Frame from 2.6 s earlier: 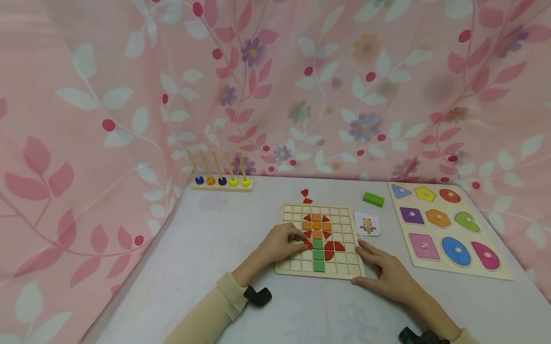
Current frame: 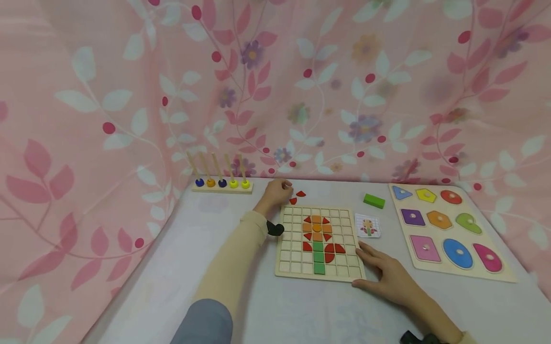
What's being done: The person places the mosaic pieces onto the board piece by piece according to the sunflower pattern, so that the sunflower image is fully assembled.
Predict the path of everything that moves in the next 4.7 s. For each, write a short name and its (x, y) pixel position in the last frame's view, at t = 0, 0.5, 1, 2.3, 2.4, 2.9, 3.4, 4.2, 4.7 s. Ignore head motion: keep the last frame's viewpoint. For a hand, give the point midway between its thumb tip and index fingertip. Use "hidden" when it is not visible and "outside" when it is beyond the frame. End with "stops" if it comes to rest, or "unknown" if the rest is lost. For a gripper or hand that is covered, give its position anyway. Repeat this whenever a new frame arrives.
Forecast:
red quarter-circle mosaic piece: (300, 194) (300, 193) (299, 193) (292, 208) (292, 211) (298, 236) (298, 244) stops
left hand: (291, 189) (302, 194) (298, 193) (294, 211) (294, 215) (300, 240) (299, 246) (301, 247) (297, 234)

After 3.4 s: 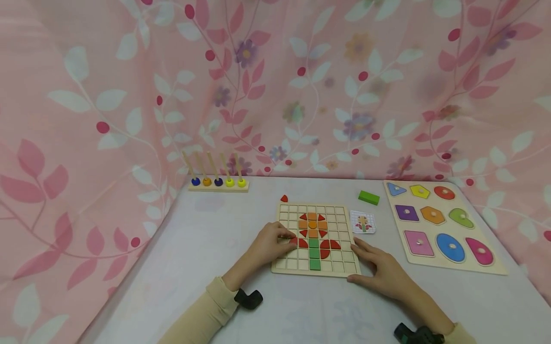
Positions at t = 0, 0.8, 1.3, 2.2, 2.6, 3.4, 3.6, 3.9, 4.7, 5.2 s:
left hand: (295, 243) (296, 244) (293, 231) (282, 197) (283, 197) (279, 196) (280, 196) (283, 195) stops

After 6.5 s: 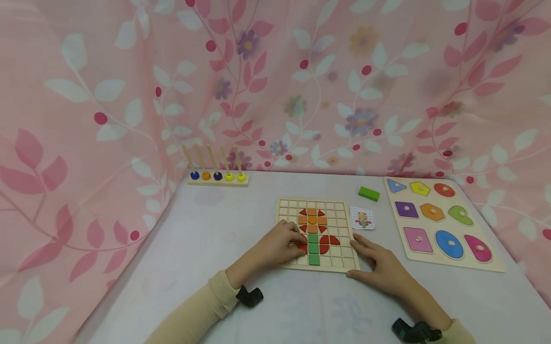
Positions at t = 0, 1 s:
left hand: (306, 251) (279, 251)

